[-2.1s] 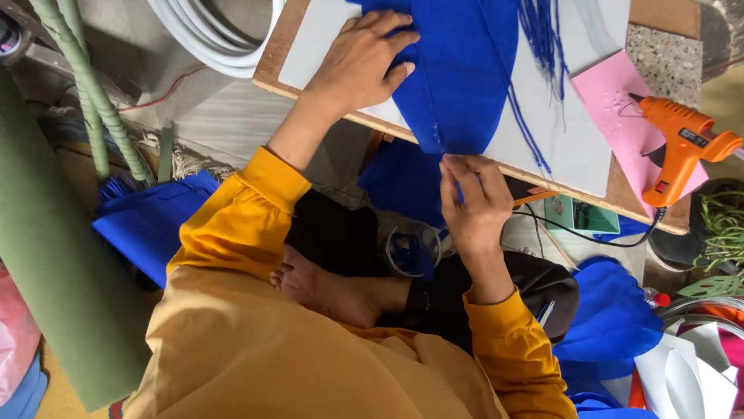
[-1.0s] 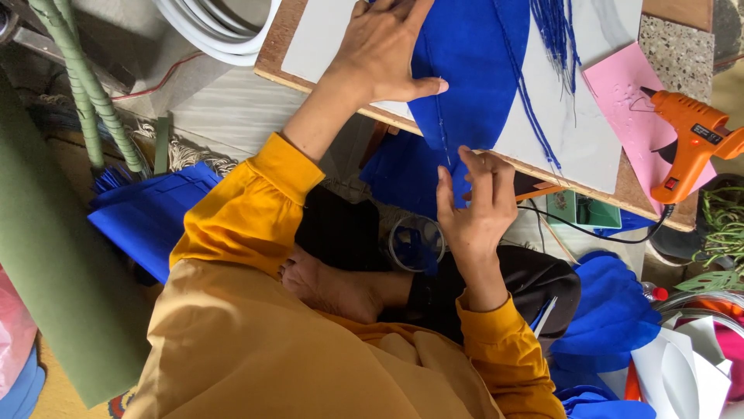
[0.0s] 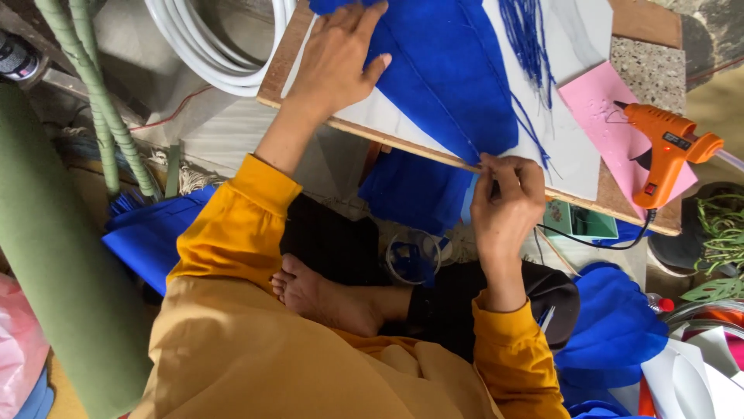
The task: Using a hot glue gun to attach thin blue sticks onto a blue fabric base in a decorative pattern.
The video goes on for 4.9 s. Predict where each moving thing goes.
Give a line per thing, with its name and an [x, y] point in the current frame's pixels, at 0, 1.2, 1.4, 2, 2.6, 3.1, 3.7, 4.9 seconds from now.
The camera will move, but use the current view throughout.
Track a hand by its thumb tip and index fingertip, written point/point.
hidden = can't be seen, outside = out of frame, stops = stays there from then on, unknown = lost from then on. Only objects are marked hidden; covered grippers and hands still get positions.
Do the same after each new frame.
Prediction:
blue fabric petal: [442, 64] [432, 60] [428, 30] [419, 49] stops
thin blue stick: [428, 86] [414, 66] stops
thin blue stick: [514, 102] [514, 102] [514, 102] [514, 102] [514, 102] [514, 102] [514, 102] [673, 9]
left hand: [387, 56]/[382, 4] [449, 132]/[463, 119] [433, 120]/[473, 83] [425, 186]/[415, 155] [411, 185]/[424, 175] [447, 235]/[452, 208] [347, 105]/[353, 151] [375, 68]/[373, 41]
right hand: [493, 163]/[484, 155] [541, 135]/[523, 110] [591, 104]/[586, 92] [469, 189]/[466, 171] [461, 191]/[452, 175] [568, 194]/[561, 210] [734, 191]/[722, 200] outside

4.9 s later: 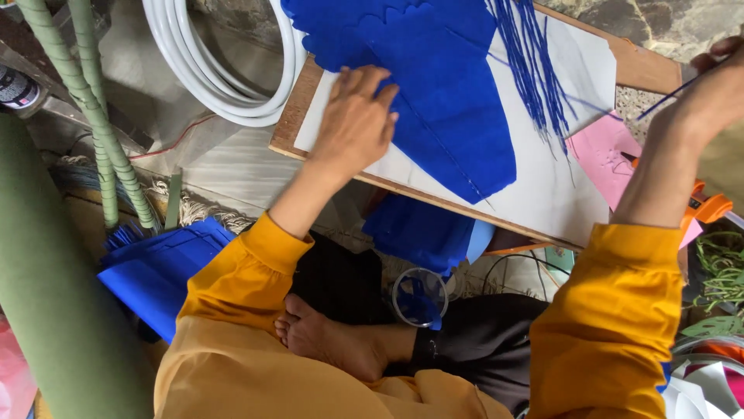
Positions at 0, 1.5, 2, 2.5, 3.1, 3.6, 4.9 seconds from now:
orange hot glue gun: [695, 207] [695, 207] [695, 207] [695, 207] [695, 207] [695, 207] [687, 192]
thin blue stick: [695, 79] outside [472, 70] [445, 104] [445, 103] [445, 105] [451, 121]
left hand: [395, 118]/[394, 91] [537, 165]/[567, 134] [404, 102]/[401, 87] [441, 96]/[427, 72] [440, 87]/[426, 54] [432, 82]/[418, 48] [452, 89]/[419, 55]
right hand: [741, 48]/[724, 56] outside [510, 117]/[500, 100] [466, 115]/[452, 98] [461, 116]/[443, 100] [461, 115]/[451, 102] [661, 211]/[681, 223]

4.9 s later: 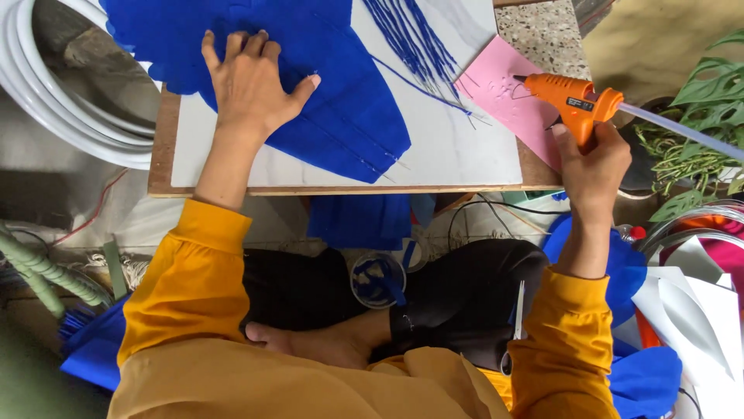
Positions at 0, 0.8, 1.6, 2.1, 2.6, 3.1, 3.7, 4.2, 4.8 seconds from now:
orange hot glue gun: [575, 102] outside outside outside outside outside [647, 5] [577, 96] [564, 102]
thin blue stick: [331, 107] [335, 113] [330, 112] [329, 111] [329, 110] [331, 112] [328, 118] [328, 121] [316, 99]
left hand: [318, 75]/[274, 51] [314, 80]/[270, 49] [313, 83]/[263, 56] [313, 85]/[267, 67] [312, 84]/[268, 63] [308, 85]/[269, 58] [314, 81]/[268, 53] [316, 80]/[270, 50] [310, 83]/[265, 53]
right hand: [561, 128]/[583, 134] [380, 2]/[384, 4] [288, 25]/[302, 20] [289, 27]/[307, 25] [293, 24]/[310, 22] outside/[301, 7] [622, 46]/[624, 53] [563, 123]/[581, 131] [322, 112]/[318, 96]

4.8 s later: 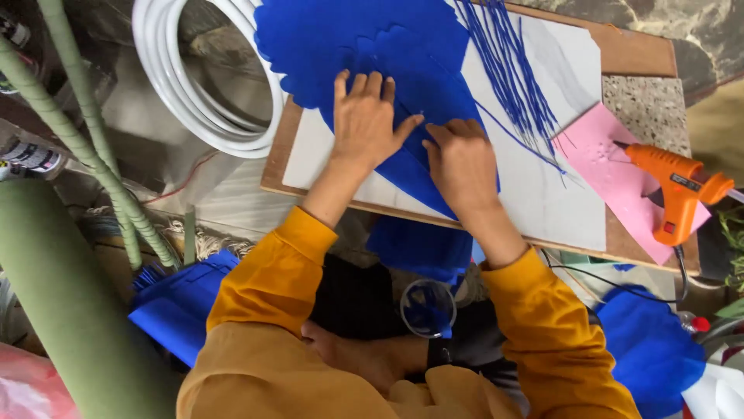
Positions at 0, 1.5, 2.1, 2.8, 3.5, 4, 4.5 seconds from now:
thin blue stick: [424, 130] [414, 121] [411, 119] [430, 141] [435, 144] stops
left hand: [421, 114]/[387, 81] [397, 109]/[386, 72] [403, 109]/[389, 77] [414, 101]/[390, 73] [432, 120]/[392, 67] stops
right hand: [429, 144]/[429, 128] [437, 137]/[417, 117] [436, 136]/[417, 125] [469, 203]/[469, 183] [498, 208]/[486, 196] [587, 337]/[566, 344] [601, 313]/[602, 299]

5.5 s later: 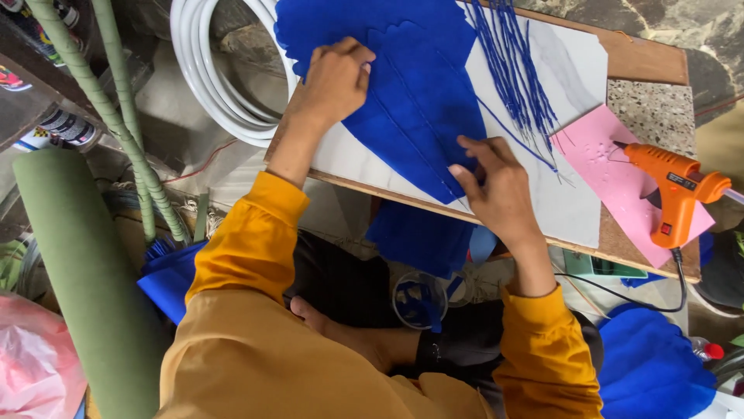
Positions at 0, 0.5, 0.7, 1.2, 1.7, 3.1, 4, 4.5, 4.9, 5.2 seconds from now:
orange hot glue gun: [675, 180] [675, 180] [675, 180] [684, 177] outside [488, 58] stops
blue fabric petal: [413, 111] [413, 111] [413, 111] [422, 104] [429, 117] [415, 115] stops
thin blue stick: [421, 114] [421, 114] [421, 114] [421, 114] [421, 114] [423, 130] [423, 136] [424, 132] [423, 133] [428, 136]
left hand: [363, 68]/[374, 56] [382, 69]/[385, 55] [383, 73]/[385, 48] [441, 151]/[424, 116] [418, 150]/[425, 122] [406, 76]/[418, 58] [409, 75]/[425, 50] [401, 76]/[422, 35] [413, 72]/[426, 42] [408, 74]/[425, 35]
right hand: [454, 167]/[460, 139] [558, 234]/[572, 201] [667, 275]/[671, 265] [659, 197]/[691, 193] outside [467, 76]/[464, 72] stops

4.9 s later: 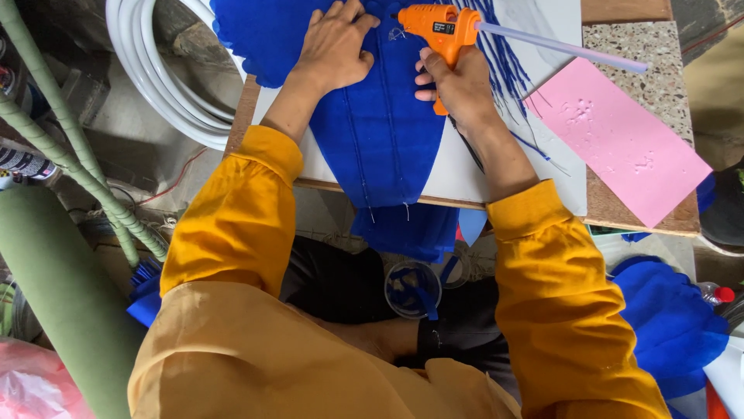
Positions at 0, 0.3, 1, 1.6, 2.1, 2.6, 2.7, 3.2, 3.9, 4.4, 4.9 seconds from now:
orange hot glue gun: [445, 30] [445, 30] [445, 28] [434, 32] [421, 36] [411, 33] [410, 30] [407, 25] [405, 39] [402, 38] [397, 35]
thin blue stick: [391, 116] [396, 120] [386, 78] [381, 113] [367, 105] [354, 104] stops
left hand: [367, 53]/[376, 18] [361, 56]/[372, 10] [397, 140]/[421, 137] [381, 164]/[382, 171] [366, 172]/[364, 153] [354, 157]/[343, 135] [354, 158]/[343, 135] [354, 158]/[341, 135] stops
right hand: [422, 52]/[420, 47] [421, 53]/[420, 47] [421, 50]/[418, 52] [413, 56]/[411, 55] [403, 58]/[405, 51] [395, 56]/[404, 61] [395, 53]/[404, 67] [391, 50]/[408, 47] [390, 61]/[405, 68] [386, 60]/[401, 68] [382, 53]/[402, 62]

